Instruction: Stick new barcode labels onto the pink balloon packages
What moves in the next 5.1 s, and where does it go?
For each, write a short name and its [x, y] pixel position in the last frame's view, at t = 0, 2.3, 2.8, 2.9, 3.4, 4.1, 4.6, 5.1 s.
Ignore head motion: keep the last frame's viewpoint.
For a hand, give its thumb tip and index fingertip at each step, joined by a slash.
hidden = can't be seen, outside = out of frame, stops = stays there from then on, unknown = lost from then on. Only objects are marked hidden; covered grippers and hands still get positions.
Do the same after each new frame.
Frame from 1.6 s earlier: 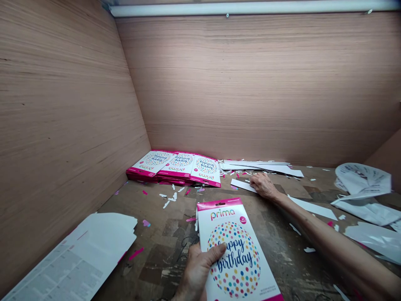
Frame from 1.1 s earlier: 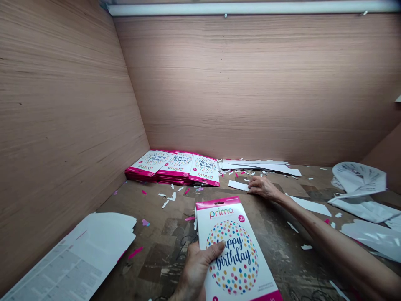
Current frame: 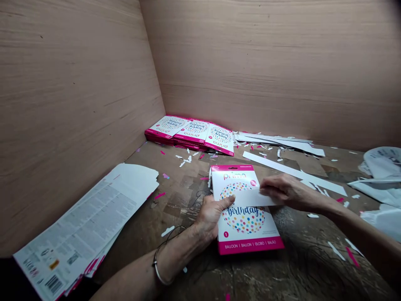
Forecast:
stack of pink balloon packages: [243, 209] [299, 296] [278, 264] [281, 268] [366, 255] [280, 253] [278, 256] [277, 255]
white paper strip: [257, 198] [297, 259] [291, 257] [286, 261] [382, 248] [270, 229] [271, 236] [271, 237]
left hand: [238, 198]/[236, 193] [277, 269]/[279, 243] [269, 257]/[261, 236] [284, 264]/[272, 238] [283, 274]/[300, 261] [256, 238]/[260, 242] [255, 242]/[254, 240] [261, 245]/[256, 245]

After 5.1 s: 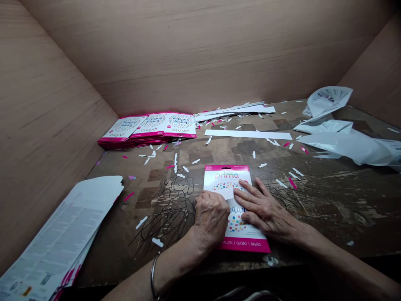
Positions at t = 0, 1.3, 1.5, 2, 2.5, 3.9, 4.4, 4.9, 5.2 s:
stack of pink balloon packages: [233, 207] [232, 207] [232, 207] [231, 206] [231, 207] hidden [230, 197] [230, 198] [229, 201]
left hand: [219, 205]/[220, 207] [224, 232]/[224, 204] [224, 233]/[225, 205] [224, 231]/[230, 202] [225, 232]/[231, 207] unknown
right hand: [243, 215]/[231, 198] [241, 217]/[227, 201] [241, 217]/[226, 201] [241, 218]/[227, 200] [244, 217]/[236, 194] outside outside outside outside

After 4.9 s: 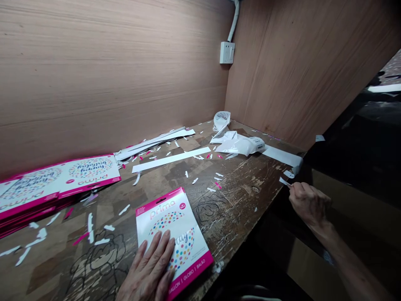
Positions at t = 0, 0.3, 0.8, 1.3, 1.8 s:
stack of pink balloon packages: [172, 239] [171, 243] [174, 247] stops
white paper strip: [175, 230] [176, 231] [172, 241] stops
barcode label: [286, 183] [273, 180] [177, 234] [175, 239] [176, 240]
left hand: [169, 274]/[176, 243] [171, 275]/[177, 242] [171, 281]/[175, 252] stops
right hand: [295, 186]/[298, 195] [289, 187]/[290, 191] [182, 228]/[196, 230] [180, 232]/[190, 238] [181, 229]/[191, 237]

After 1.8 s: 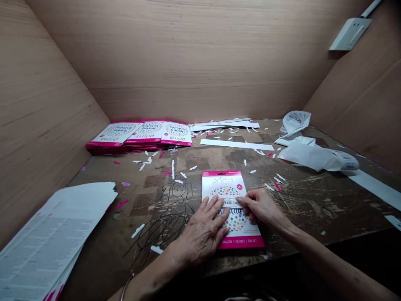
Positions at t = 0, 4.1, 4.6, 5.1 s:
left hand: [226, 230]/[230, 211] [103, 150]/[106, 153] [135, 141]/[138, 144] unknown

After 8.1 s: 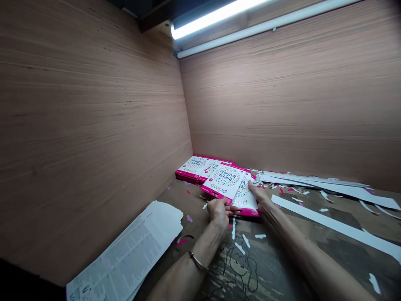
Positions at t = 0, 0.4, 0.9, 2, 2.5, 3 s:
stack of pink balloon packages: [232, 186] [236, 181] [295, 251] [330, 293] [328, 285] outside
left hand: [227, 198]/[227, 200] [222, 188]/[210, 181] [271, 259]/[252, 231] [271, 293]/[272, 275] [265, 292]/[263, 274] outside/[276, 262]

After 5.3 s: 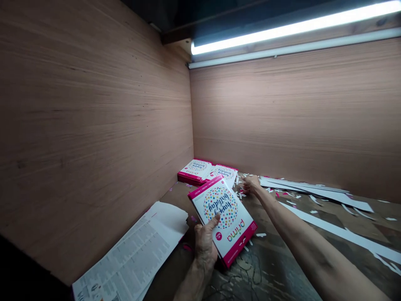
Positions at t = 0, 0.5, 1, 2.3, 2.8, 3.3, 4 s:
stack of pink balloon packages: [222, 219] [219, 219] [224, 209] outside outside [323, 258] [344, 286]
pink balloon package: [223, 175] [229, 173] [237, 171] [338, 284] outside [322, 242] [344, 257]
left hand: [221, 215]/[218, 213] [216, 212]/[214, 212] [220, 213]/[213, 210] outside outside outside outside/[322, 280]

